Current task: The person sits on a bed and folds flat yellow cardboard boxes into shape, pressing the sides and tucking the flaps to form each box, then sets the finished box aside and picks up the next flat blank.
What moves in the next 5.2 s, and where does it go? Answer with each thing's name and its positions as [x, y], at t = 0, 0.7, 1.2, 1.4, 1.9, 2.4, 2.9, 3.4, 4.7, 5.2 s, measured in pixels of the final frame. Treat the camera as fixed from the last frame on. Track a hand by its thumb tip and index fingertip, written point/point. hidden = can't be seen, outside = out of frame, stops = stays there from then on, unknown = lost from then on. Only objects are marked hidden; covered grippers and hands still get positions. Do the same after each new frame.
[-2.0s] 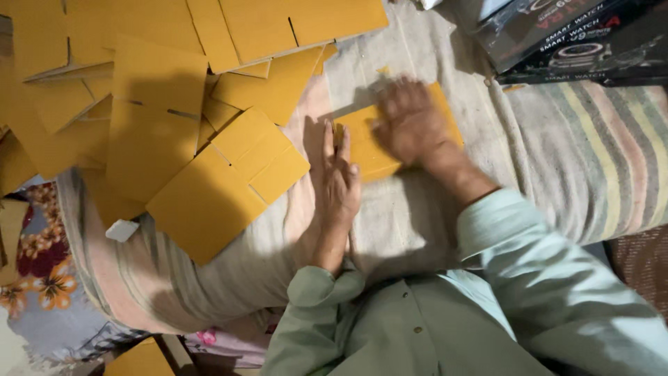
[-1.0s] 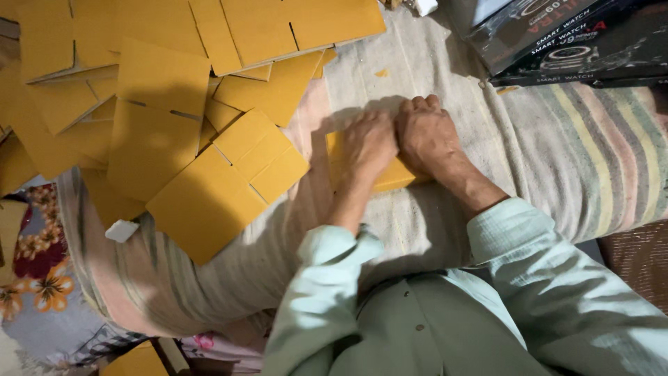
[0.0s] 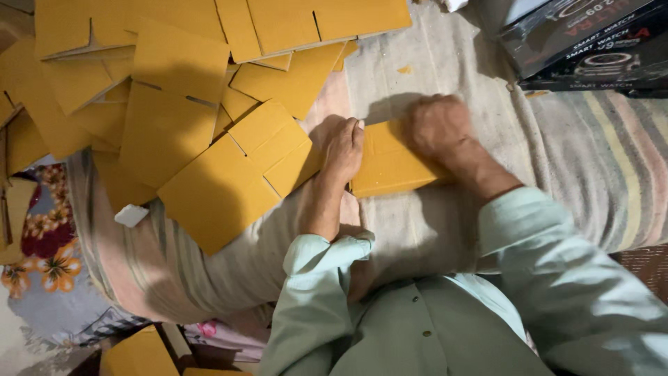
left hand: [360, 124]/[359, 127] [359, 120]/[359, 119] [370, 120]/[368, 124] [388, 128]/[388, 113] [390, 198]/[380, 129] [388, 187]/[385, 131] [390, 182]/[390, 133] [384, 171]/[386, 131] [379, 121]/[374, 122] [374, 135]/[348, 139]
right hand: [405, 121]/[414, 121] [432, 113]/[443, 113] [423, 116]/[429, 118] [421, 123]/[431, 108] [389, 196]/[389, 129] [398, 194]/[396, 127] [402, 193]/[405, 125] [403, 195]/[398, 130] [383, 128]/[389, 120] [437, 121]/[448, 102]

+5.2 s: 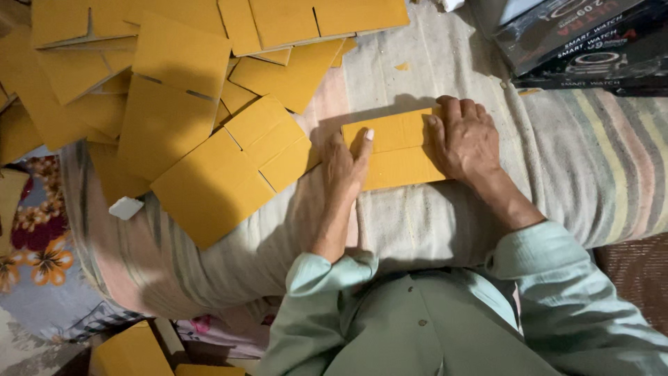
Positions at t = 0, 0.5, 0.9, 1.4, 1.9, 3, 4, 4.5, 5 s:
left hand: [371, 132]/[345, 137] [336, 138]/[333, 133] [341, 141]/[342, 136] [339, 140]/[338, 132] [335, 144]/[336, 134] [385, 120]/[387, 116] [373, 193]/[356, 140] [374, 163]/[357, 134] [374, 138]/[356, 119]
right hand: [432, 119]/[443, 101] [348, 161]/[349, 124] [418, 132]/[445, 93] [421, 127]/[441, 92] [340, 140]/[349, 136] [400, 128]/[409, 110] [425, 188]/[437, 120] [433, 158]/[439, 112] [444, 146]/[476, 101]

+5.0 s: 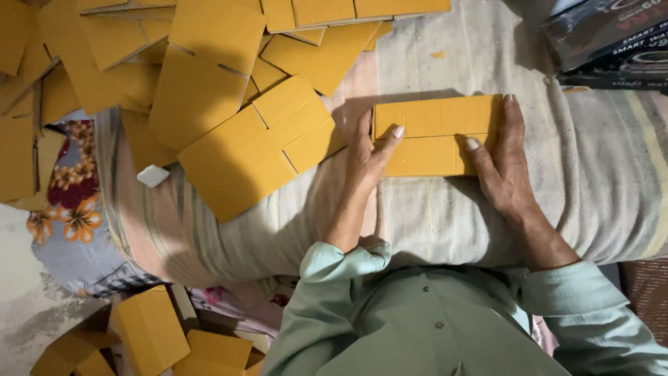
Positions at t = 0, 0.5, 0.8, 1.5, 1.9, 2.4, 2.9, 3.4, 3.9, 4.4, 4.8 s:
left hand: [399, 128]/[382, 108] [379, 145]/[370, 126] [383, 145]/[381, 128] [375, 147]/[365, 122] [375, 146]/[370, 124] [382, 131]/[371, 113] [415, 124]/[396, 102] [404, 119]/[388, 108] [394, 122]/[386, 112] stops
right hand: [471, 142]/[511, 97] [489, 125]/[506, 97] [485, 130]/[506, 97] [349, 164]/[365, 117] [504, 134]/[553, 100] [486, 139]/[497, 111] [423, 118]/[466, 84] [427, 122]/[463, 104] [445, 119]/[460, 105] [442, 118]/[458, 105] [440, 115]/[458, 103]

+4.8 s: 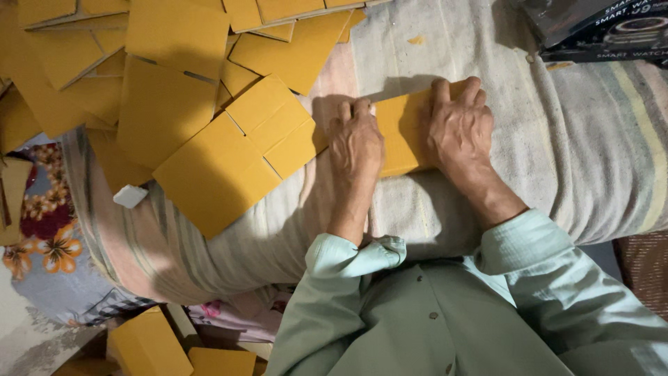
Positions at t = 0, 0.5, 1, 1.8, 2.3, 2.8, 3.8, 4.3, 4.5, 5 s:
small yellow cardboard box: [416, 129] [416, 130] [414, 130] [416, 129] [409, 127] [408, 127] [406, 118] [399, 117] [399, 120] [404, 125]
left hand: [376, 110]/[367, 105] [377, 111]/[368, 106] [378, 110]/[365, 105] [380, 121]/[365, 94] [381, 138]/[355, 107] [389, 180]/[361, 118] [358, 105]/[351, 99] [312, 101]/[326, 100] [304, 106]/[325, 102] [414, 96]/[394, 81]
right hand: [425, 102]/[442, 87] [422, 103]/[439, 86] [415, 109]/[439, 84] [429, 109]/[438, 74] [418, 128]/[443, 86] [419, 175]/[428, 107] [483, 76]/[489, 87] [324, 136]/[334, 94] [328, 143]/[331, 97] [422, 100]/[443, 64]

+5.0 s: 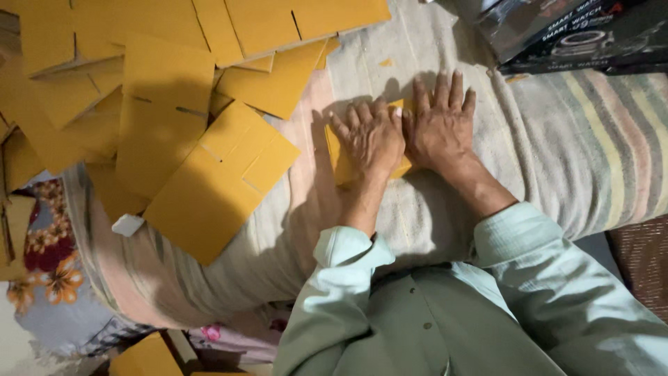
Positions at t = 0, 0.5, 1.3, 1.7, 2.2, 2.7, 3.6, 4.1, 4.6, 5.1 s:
small yellow cardboard box: [388, 140] [392, 138] [391, 138] [392, 139] [395, 138] [396, 139] [390, 140] [395, 135] [401, 131] [403, 136]
left hand: [395, 112]/[376, 100] [376, 122]/[353, 107] [365, 122]/[361, 114] [355, 111]/[339, 112] [370, 128]/[349, 109] [363, 131]/[342, 110] [357, 128]/[328, 118] [335, 131]/[332, 128] [340, 127]/[336, 123] [331, 139]/[340, 127]
right hand: [403, 115]/[420, 81] [396, 116]/[420, 98] [375, 120]/[382, 101] [396, 101]/[415, 96] [402, 127]/[412, 93] [407, 124]/[415, 85] [399, 124]/[420, 93] [352, 148]/[350, 113] [353, 148]/[346, 113] [434, 121]/[458, 80]

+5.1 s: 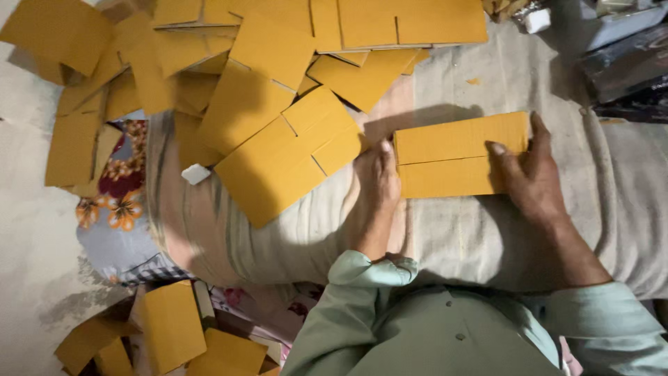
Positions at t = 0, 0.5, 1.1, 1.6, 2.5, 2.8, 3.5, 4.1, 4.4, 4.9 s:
yellow cardboard box blank: [255, 89] [255, 89] [252, 63] [224, 41] [462, 153] [474, 145] [476, 154] [478, 147] [469, 148] [484, 164]
flat yellow cardboard blank: [290, 157] [290, 157] [286, 155] [291, 162] [325, 214] stops
left hand: [390, 143]/[400, 134] [407, 150]/[409, 143] [276, 79]/[247, 58] [225, 116]/[239, 118] [333, 153]/[337, 137] [361, 149]/[388, 131] [413, 138]/[404, 100] [355, 163]/[399, 121] [389, 142]/[403, 116] [421, 168]/[412, 132]
right hand: [500, 149]/[534, 116] [280, 370]/[246, 311] [428, 193]/[441, 164] [439, 184]/[453, 155] [578, 149]/[547, 141] [569, 126]/[546, 103] [519, 163]/[533, 126] [596, 156]/[514, 110] [529, 151]/[505, 115] [515, 154]/[541, 110]

